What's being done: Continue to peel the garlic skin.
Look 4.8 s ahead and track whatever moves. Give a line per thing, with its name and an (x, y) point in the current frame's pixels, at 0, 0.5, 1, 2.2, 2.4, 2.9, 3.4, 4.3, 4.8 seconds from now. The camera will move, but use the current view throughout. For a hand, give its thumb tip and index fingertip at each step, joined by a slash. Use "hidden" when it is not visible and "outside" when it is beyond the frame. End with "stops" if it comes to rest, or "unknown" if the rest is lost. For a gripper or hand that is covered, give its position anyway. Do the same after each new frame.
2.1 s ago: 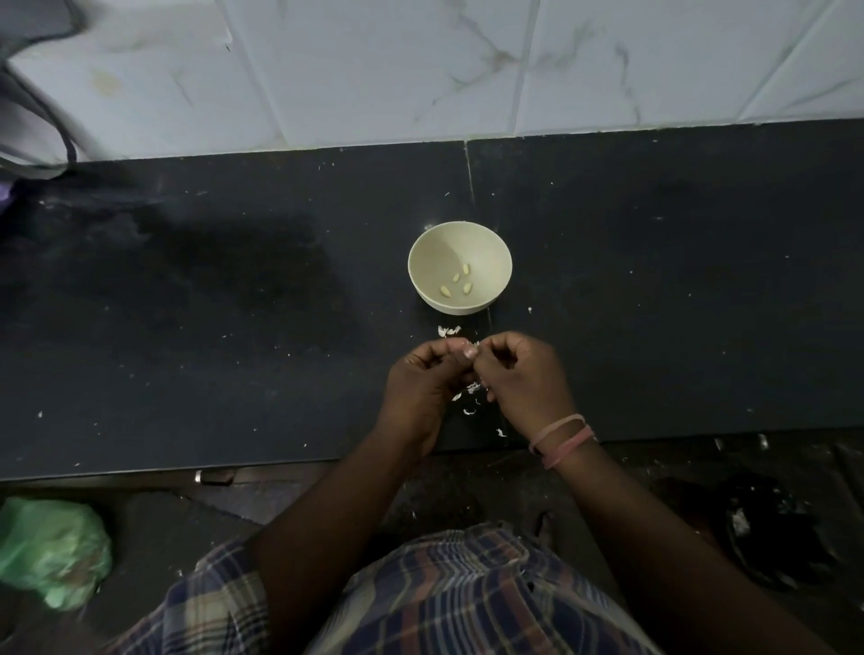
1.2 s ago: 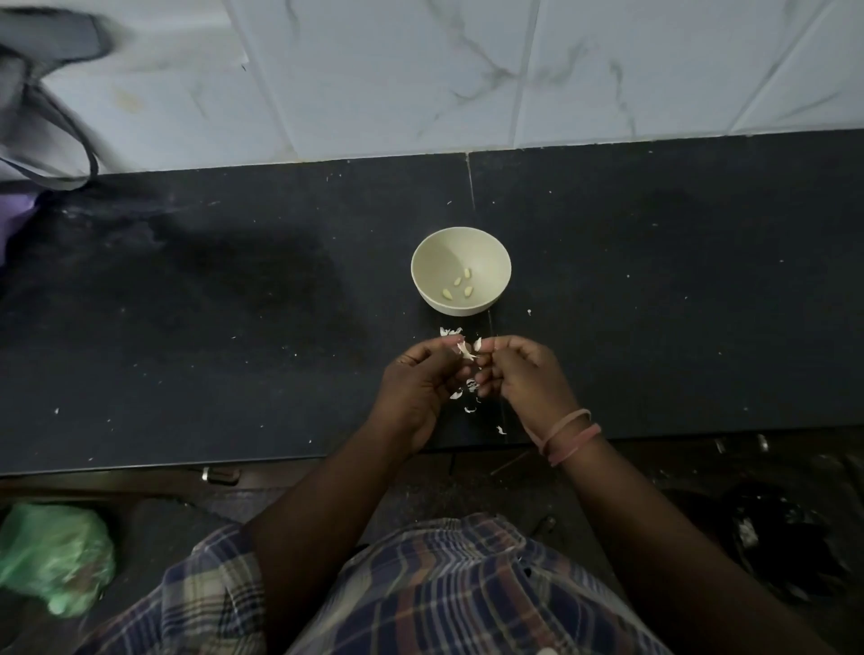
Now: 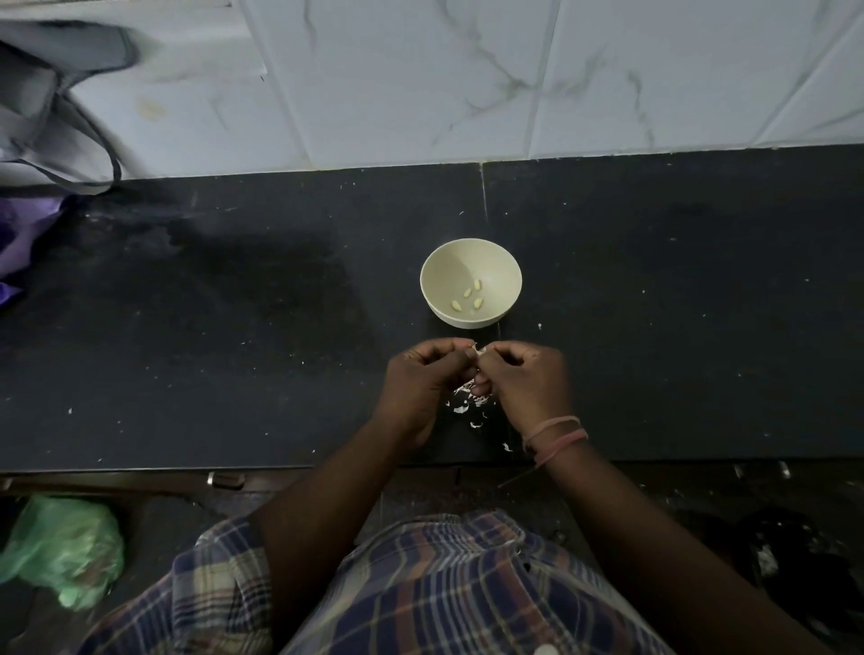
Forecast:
garlic clove: (477, 351) (479, 356) (472, 355) (466, 362) (468, 362) (473, 358) (480, 352) (462, 351) (458, 356)
left hand: (470, 356)/(472, 348) (466, 365)/(475, 353) (473, 367)/(472, 351) (467, 373)/(464, 355) (467, 373)/(467, 353) (475, 368)/(472, 349) (478, 363)/(488, 352) (453, 349)/(463, 345) (452, 359)/(454, 350)
right hand: (484, 356)/(475, 364) (487, 357)/(475, 365) (485, 359)/(476, 362) (477, 364)/(468, 364) (474, 362)/(470, 365) (477, 361)/(475, 365) (481, 351)/(482, 360) (490, 345)/(488, 364) (506, 358)/(484, 365)

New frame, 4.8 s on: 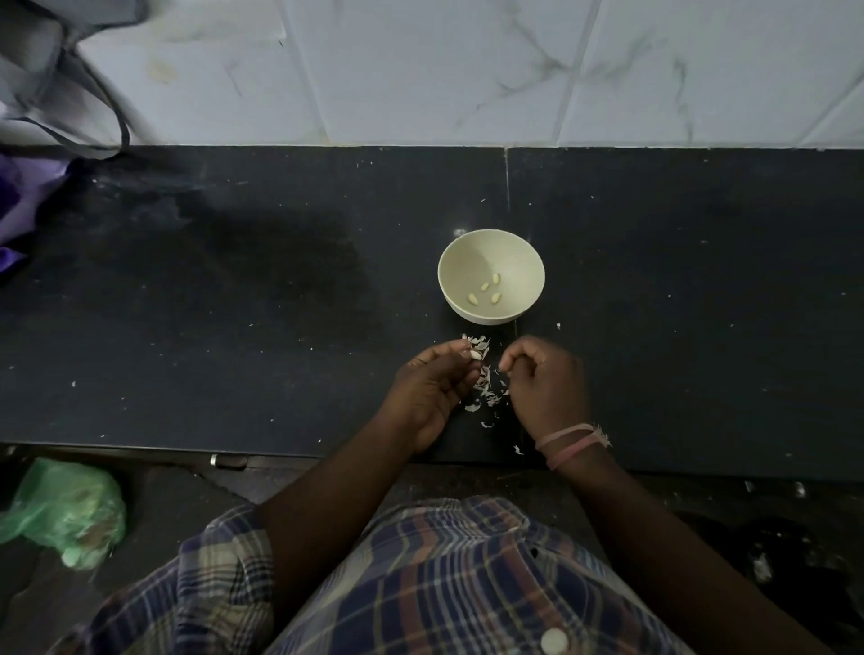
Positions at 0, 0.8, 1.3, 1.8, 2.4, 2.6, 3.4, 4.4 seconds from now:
garlic clove: (475, 355) (477, 361) (479, 361) (489, 351) (486, 350) (486, 351) (485, 352) (500, 355)
right hand: (526, 361)/(503, 367) (522, 361)/(509, 343) (486, 365)/(483, 357) (504, 354)/(496, 351) (497, 352)/(488, 345) (500, 354)/(488, 347) stops

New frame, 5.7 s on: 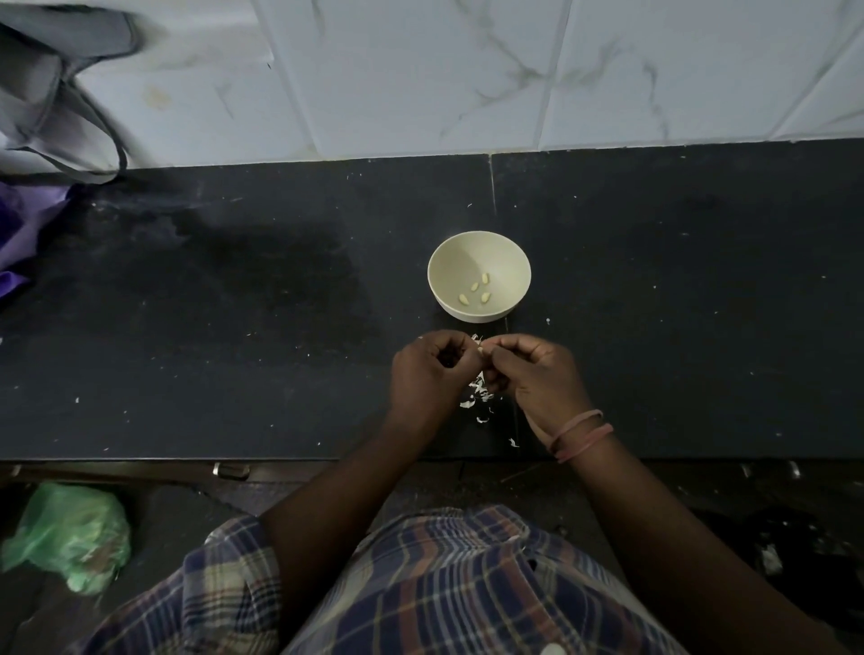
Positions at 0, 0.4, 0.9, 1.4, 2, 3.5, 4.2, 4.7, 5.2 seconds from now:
garlic clove: (482, 350) (480, 343) (496, 332) (493, 331) (487, 338) (476, 336) stops
left hand: (477, 351)/(479, 361) (470, 342)/(478, 355) (443, 346)/(455, 358) (460, 352)/(469, 343) (476, 346)/(481, 339) (464, 343)/(482, 348) (474, 342)/(475, 331) (474, 341)/(477, 333) (474, 346)/(471, 338)
right hand: (487, 351)/(478, 348) (490, 345)/(481, 340) (501, 337)/(498, 328) (498, 339)/(496, 327) (492, 344)/(485, 343) (485, 341)/(480, 335) (490, 335)/(485, 334) stops

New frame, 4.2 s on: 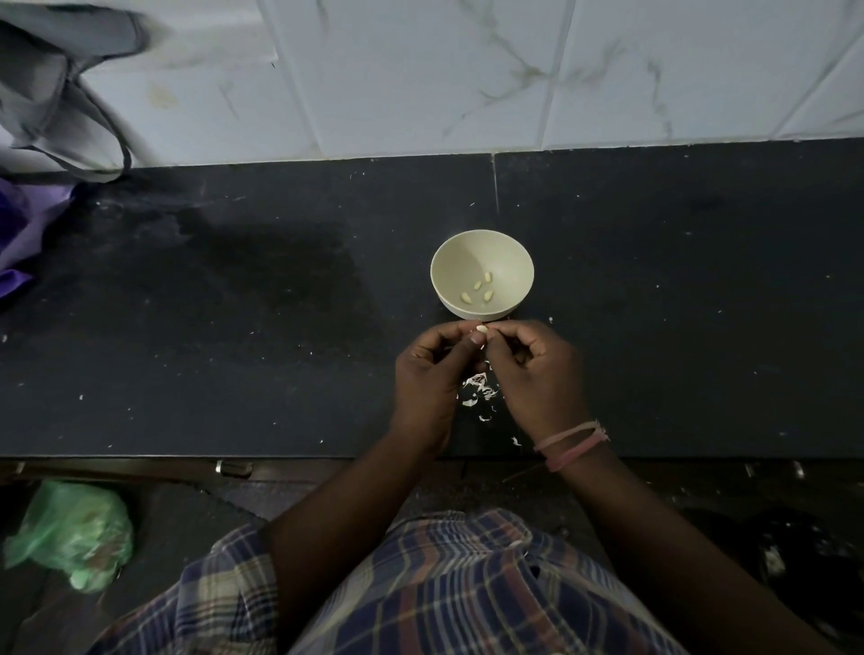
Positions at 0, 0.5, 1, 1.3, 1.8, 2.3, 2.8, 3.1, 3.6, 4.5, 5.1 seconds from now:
left hand: (476, 340)/(478, 329) (476, 339)/(479, 331) (477, 344)/(474, 336) (480, 342)/(479, 336) (479, 344)/(480, 335) (474, 339)/(487, 332) (468, 334)/(476, 322) (468, 332)/(475, 325) (464, 327)/(470, 324) (478, 344)/(483, 334) (483, 343)/(491, 335)
right hand: (492, 332)/(488, 331) (494, 335)/(493, 327) (492, 336)/(490, 331) (492, 337)/(487, 332) (493, 337)/(487, 336) (499, 333)/(491, 338) (507, 337)/(503, 327) (511, 326)/(508, 344) (482, 323)/(485, 323) (495, 326)/(488, 332) (486, 336)/(484, 336)

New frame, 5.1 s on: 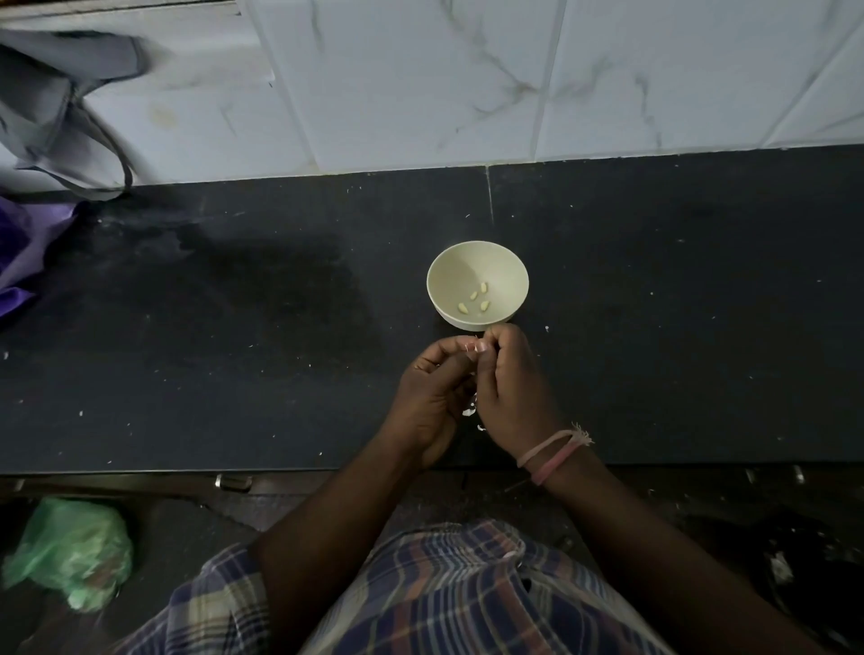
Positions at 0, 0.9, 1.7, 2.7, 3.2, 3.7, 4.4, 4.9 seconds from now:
garlic clove: (475, 350) (466, 347) (466, 347) (481, 332) stops
left hand: (479, 353)/(487, 345) (461, 349)/(464, 343) (459, 350)/(466, 345) (465, 342)/(474, 338) (472, 338)/(478, 338) (470, 342)/(478, 347) stops
right hand: (482, 346)/(480, 346) (510, 355)/(490, 331) (481, 353)/(469, 329) (491, 339)/(491, 330) (496, 338)/(493, 322) (490, 339)/(488, 331) stops

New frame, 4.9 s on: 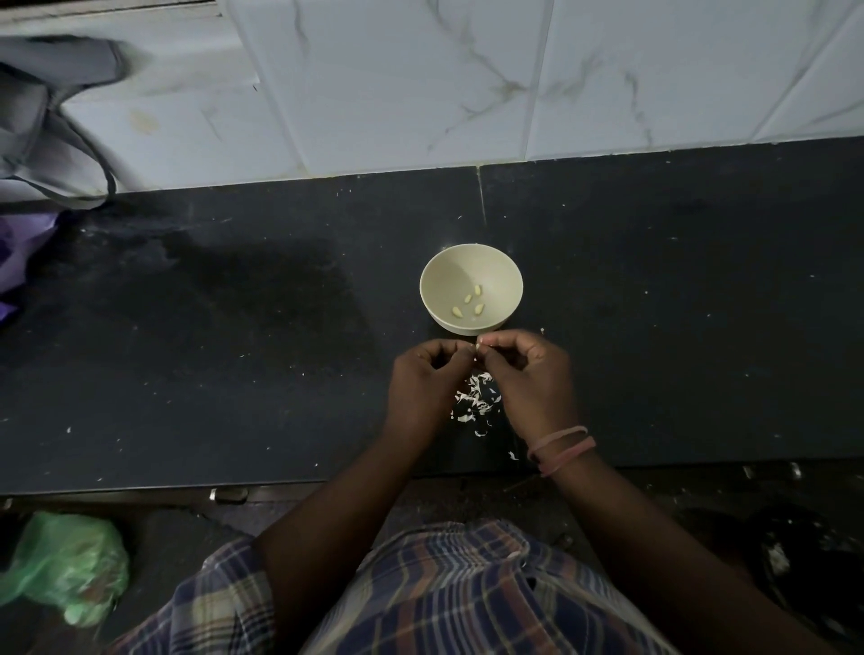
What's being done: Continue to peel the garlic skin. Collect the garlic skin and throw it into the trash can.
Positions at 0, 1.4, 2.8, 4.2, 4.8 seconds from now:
garlic clove: (478, 346) (485, 309) (480, 276) stops
pile of white garlic skins: (477, 398) (477, 398) (486, 376) (456, 378) (477, 398)
left hand: (468, 351)/(477, 358) (442, 362)/(453, 359) (437, 375)/(459, 367) (444, 342)/(428, 318) (465, 370)/(466, 341)
right hand: (486, 351)/(481, 341) (488, 311)/(499, 302) (437, 396)/(423, 359) (464, 350)/(479, 320) (478, 426)/(509, 370)

